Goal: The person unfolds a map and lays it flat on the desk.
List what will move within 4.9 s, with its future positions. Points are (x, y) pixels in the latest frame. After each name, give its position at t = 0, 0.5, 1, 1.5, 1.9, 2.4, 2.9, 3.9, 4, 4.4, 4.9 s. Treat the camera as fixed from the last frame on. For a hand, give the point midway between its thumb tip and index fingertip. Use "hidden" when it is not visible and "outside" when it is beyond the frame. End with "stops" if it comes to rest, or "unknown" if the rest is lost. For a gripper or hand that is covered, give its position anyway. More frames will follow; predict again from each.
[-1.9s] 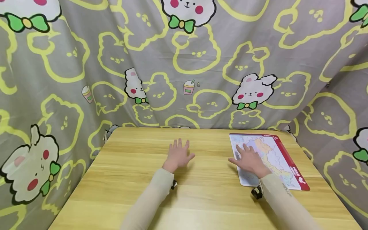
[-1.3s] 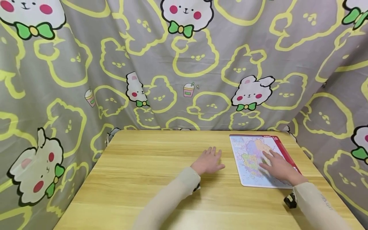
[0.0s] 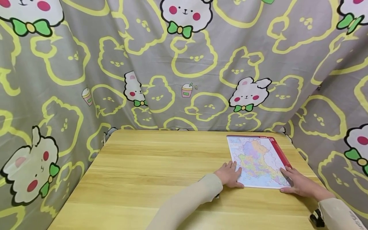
folded colorful map with red border: (259, 160) (254, 160) (245, 161) (232, 160) (224, 160) (214, 160) (206, 160) (201, 159) stops
left hand: (245, 179) (240, 180) (230, 180) (218, 180) (209, 180) unknown
right hand: (283, 182) (276, 183) (266, 183) (253, 182) (244, 182) (233, 180) (224, 179) (219, 179) (219, 179) (220, 178) (223, 175)

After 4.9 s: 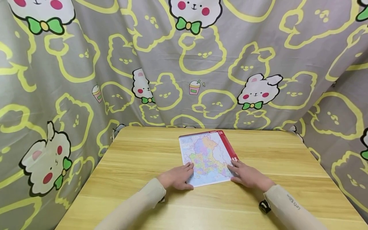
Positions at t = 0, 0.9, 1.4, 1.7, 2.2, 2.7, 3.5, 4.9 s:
left hand: (194, 181) (201, 183) (203, 183) unknown
right hand: (230, 174) (231, 170) (231, 167) (233, 165) (234, 161) (234, 161) (219, 178) (212, 186)

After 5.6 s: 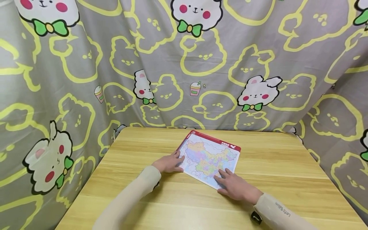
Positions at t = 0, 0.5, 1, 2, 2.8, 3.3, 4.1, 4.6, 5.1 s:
left hand: (184, 165) (185, 167) (187, 170) (189, 173) unknown
right hand: (216, 185) (219, 183) (222, 181) (226, 177) (230, 175) (232, 172) (236, 167) (239, 164) (241, 163)

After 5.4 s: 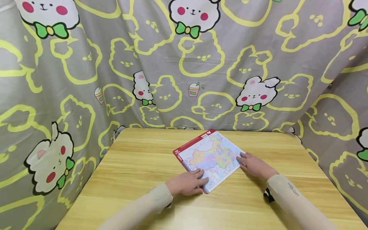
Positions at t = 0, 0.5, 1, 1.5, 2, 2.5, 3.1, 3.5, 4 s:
left hand: (207, 187) (194, 166) (189, 162) (190, 164) (191, 166) (190, 167) unknown
right hand: (240, 163) (229, 174) (218, 181) (216, 181) (217, 181) (219, 181) (221, 179) stops

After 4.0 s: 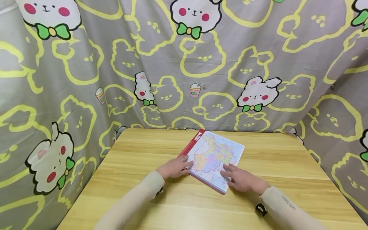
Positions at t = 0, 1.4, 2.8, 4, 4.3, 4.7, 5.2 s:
right hand: (225, 178) (220, 185) unknown

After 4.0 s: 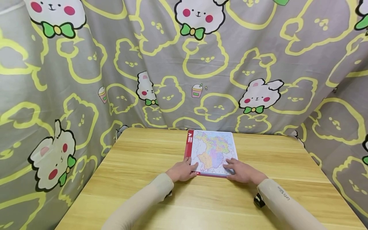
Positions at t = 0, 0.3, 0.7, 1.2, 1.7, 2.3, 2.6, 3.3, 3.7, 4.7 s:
left hand: (198, 171) (198, 171) (198, 171) (193, 169) (190, 168) unknown
right hand: (226, 172) (226, 172) (226, 172) (225, 172) (214, 171) (200, 170) (196, 170) (195, 170) (196, 169) (201, 162)

